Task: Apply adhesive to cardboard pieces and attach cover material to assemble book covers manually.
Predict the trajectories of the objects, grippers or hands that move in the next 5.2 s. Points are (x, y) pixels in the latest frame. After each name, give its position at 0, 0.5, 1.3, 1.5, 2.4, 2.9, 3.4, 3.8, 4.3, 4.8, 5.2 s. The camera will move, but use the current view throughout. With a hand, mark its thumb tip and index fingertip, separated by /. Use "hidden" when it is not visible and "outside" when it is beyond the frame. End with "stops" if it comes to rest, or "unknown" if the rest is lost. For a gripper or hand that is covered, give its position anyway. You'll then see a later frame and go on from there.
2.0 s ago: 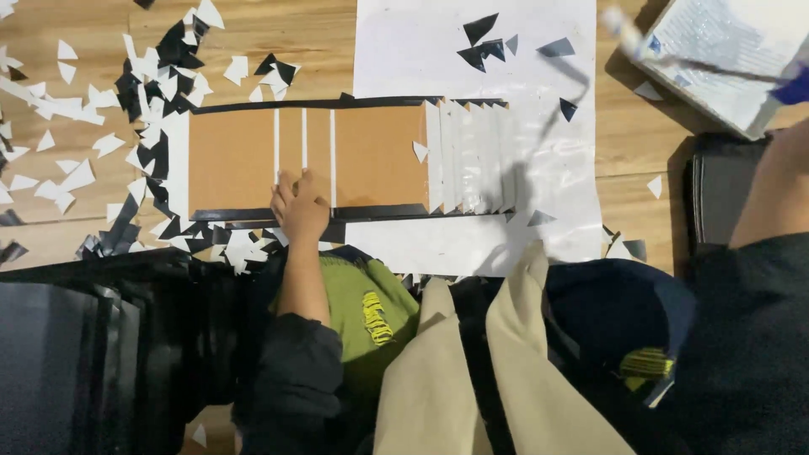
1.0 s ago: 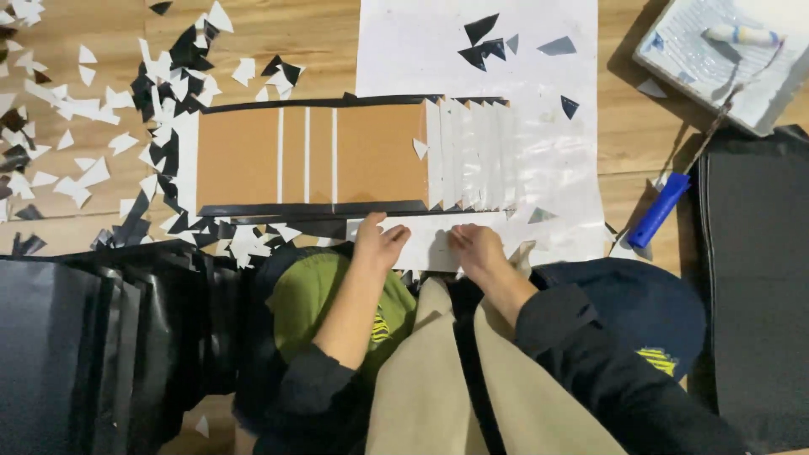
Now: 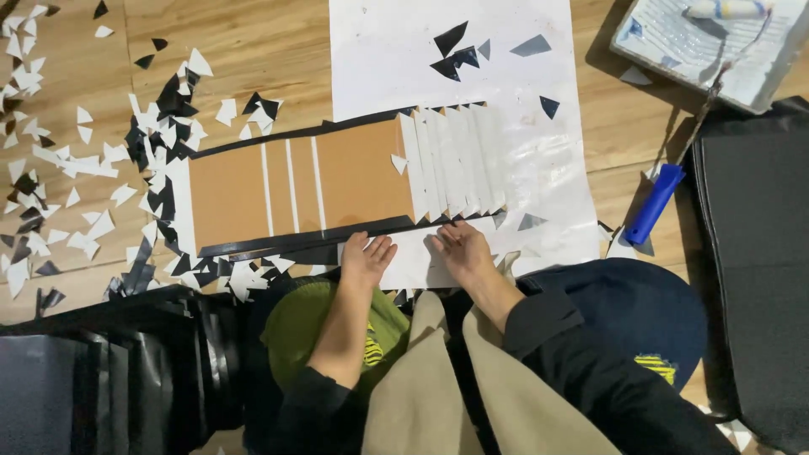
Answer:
left hand: (366, 234)/(368, 243) (364, 237)/(368, 243) (368, 227)/(372, 232) (372, 225)/(374, 228) (265, 245)/(245, 252) (237, 248)/(222, 257) (238, 244)/(225, 258) (248, 240)/(251, 251) (379, 233)/(383, 243) (370, 224)/(371, 230) (368, 220)/(362, 226)
right hand: (448, 231)/(450, 222) (450, 231)/(456, 224) (446, 219)/(454, 222) (459, 213)/(460, 216) (401, 245)/(386, 225) (397, 236)/(389, 227) (394, 236)/(387, 230) (415, 259)/(419, 254) (433, 226)/(441, 236) (425, 221)/(444, 219) (418, 223)/(455, 207)

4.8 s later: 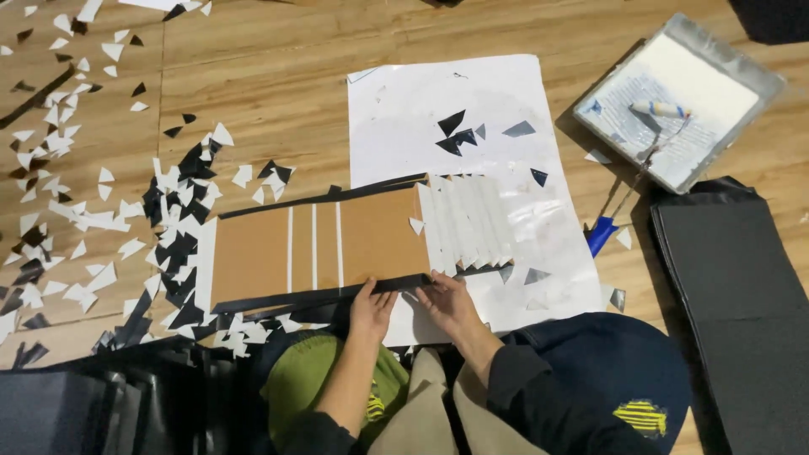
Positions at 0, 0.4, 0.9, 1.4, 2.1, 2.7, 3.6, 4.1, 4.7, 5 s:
fanned stack of cardboard covers with glued flaps: (356, 243) (356, 236) (355, 236) (371, 233) (426, 178) (487, 72) stops
stack of black-backed cardboard covers: (736, 316) (736, 316) (736, 316) (736, 316) (736, 316) (736, 316) (736, 316) (775, 313) (789, 321) outside
left hand: (377, 275)/(376, 283) (375, 272)/(368, 278) (375, 271)/(369, 275) (351, 269)/(356, 275) (320, 258)/(333, 256) (498, 116)/(483, 125) (334, 277)/(334, 270) (331, 271)/(331, 265) (339, 276)/(339, 270) (337, 277)/(335, 274)
right hand: (431, 272)/(447, 272) (424, 274)/(457, 260) (420, 274)/(456, 260) (407, 249)/(452, 241) (469, 183)/(480, 180) outside (660, 262)/(675, 256) (695, 342)/(725, 315) (755, 360)/(777, 328) outside

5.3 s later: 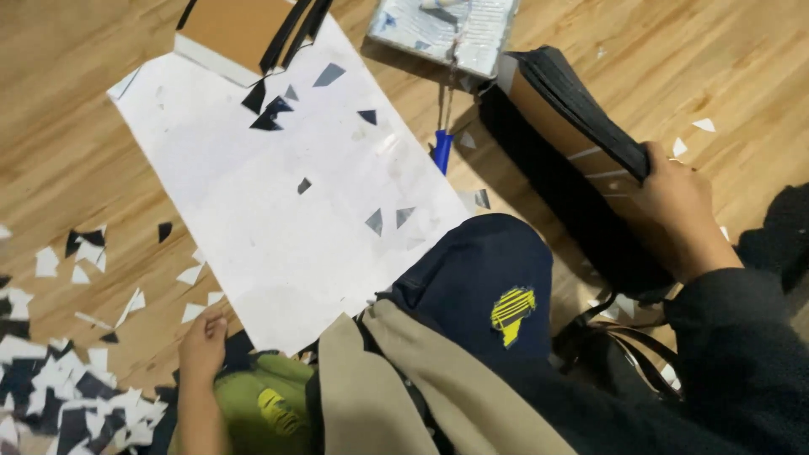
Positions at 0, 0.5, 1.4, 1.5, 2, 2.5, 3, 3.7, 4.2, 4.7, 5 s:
stack of black-backed cardboard covers: (592, 149) (478, 196) (278, 278) (266, 277) (284, 266) (283, 263) (219, 259) (250, 260) (260, 259) (248, 267) (248, 271)
left hand: (223, 320)/(224, 312) (247, 274)/(143, 239) (179, 357)/(155, 348) (181, 355)/(158, 348) (203, 352)/(192, 369) (184, 354)/(181, 363) (121, 338)/(94, 336) (163, 329)/(140, 328) (163, 352)/(137, 360) (136, 378)/(125, 377) (136, 384)/(121, 390)

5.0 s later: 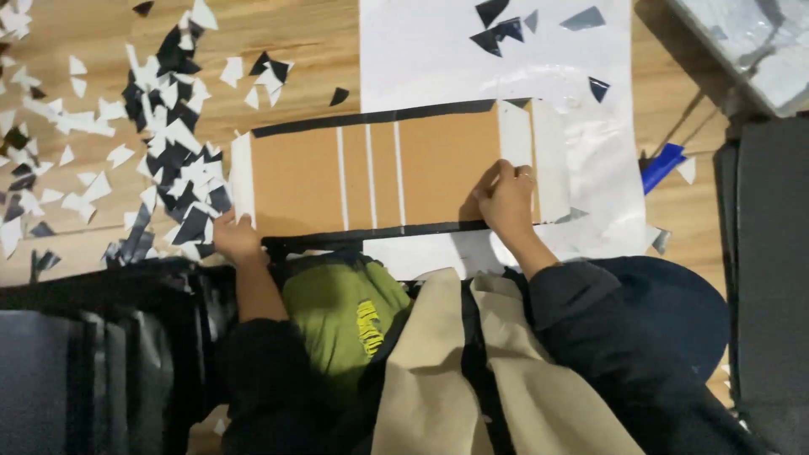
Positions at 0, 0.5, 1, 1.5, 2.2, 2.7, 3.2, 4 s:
stack of black-backed cardboard covers: (392, 174) (396, 170) (390, 175) (386, 177) (379, 178) stops
left hand: (245, 215)/(232, 213) (263, 217)/(244, 218) (239, 221)/(238, 238) (231, 220)/(231, 238) (217, 217)/(218, 238) (208, 223)/(211, 245) (199, 226)/(205, 250) (189, 233)/(200, 258)
right hand: (479, 195)/(503, 166) (501, 189)/(519, 164) (502, 179)/(519, 160) (508, 177)/(526, 161) (502, 183)/(520, 169) (518, 180)/(539, 168) (514, 181)/(532, 169) (545, 170)/(554, 163)

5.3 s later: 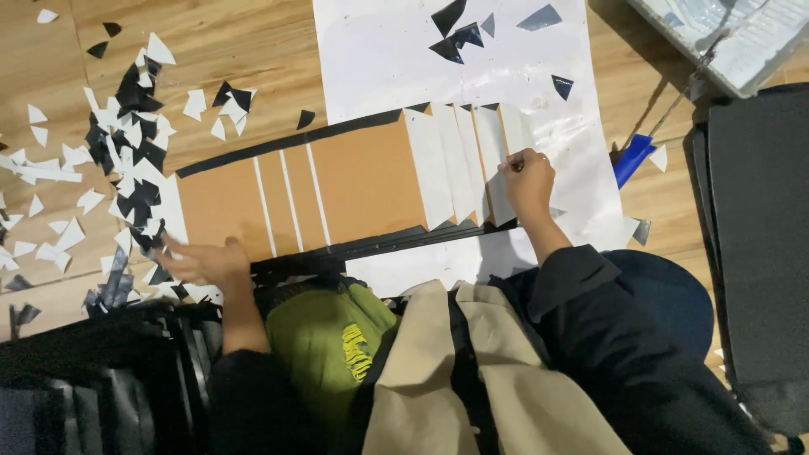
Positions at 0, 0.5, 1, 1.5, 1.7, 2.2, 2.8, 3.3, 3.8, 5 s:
left hand: (201, 242)/(168, 229) (370, 148)/(351, 116) (413, 163)/(410, 123) (499, 181)/(501, 148) (502, 179)/(502, 145) (491, 180)/(493, 145) (509, 183)/(497, 139) (496, 182)/(485, 140) (487, 183)/(476, 141) (500, 173)/(471, 129)
right hand: (506, 166)/(512, 165) (505, 167)/(512, 166) (497, 165)/(503, 164) (522, 160)/(528, 153) (518, 165)/(525, 160) (518, 161)/(535, 155) (538, 138)/(534, 152) (520, 156)/(514, 158) (526, 165)/(529, 158) (528, 159)/(525, 160)

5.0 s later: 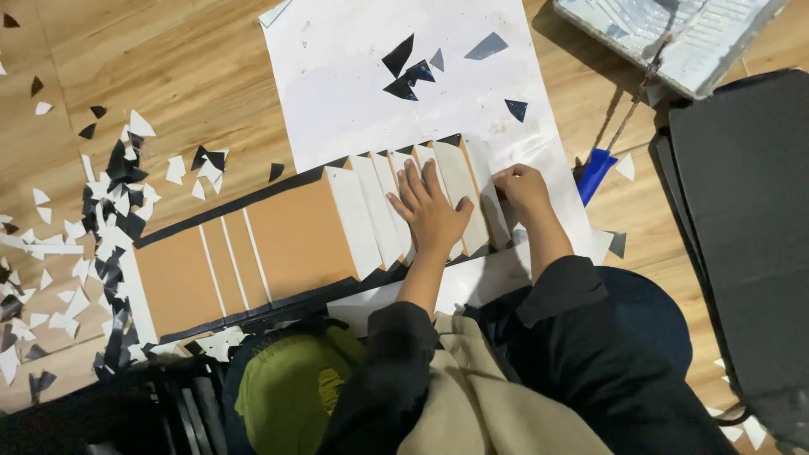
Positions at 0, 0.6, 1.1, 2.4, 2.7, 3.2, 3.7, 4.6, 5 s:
left hand: (465, 200)/(431, 162) (488, 190)/(441, 162) (486, 194)/(442, 164) (469, 204)/(420, 169) (467, 206)/(418, 170) (474, 205)/(421, 169) (488, 193)/(431, 164) (470, 201)/(418, 166) (462, 205)/(414, 168)

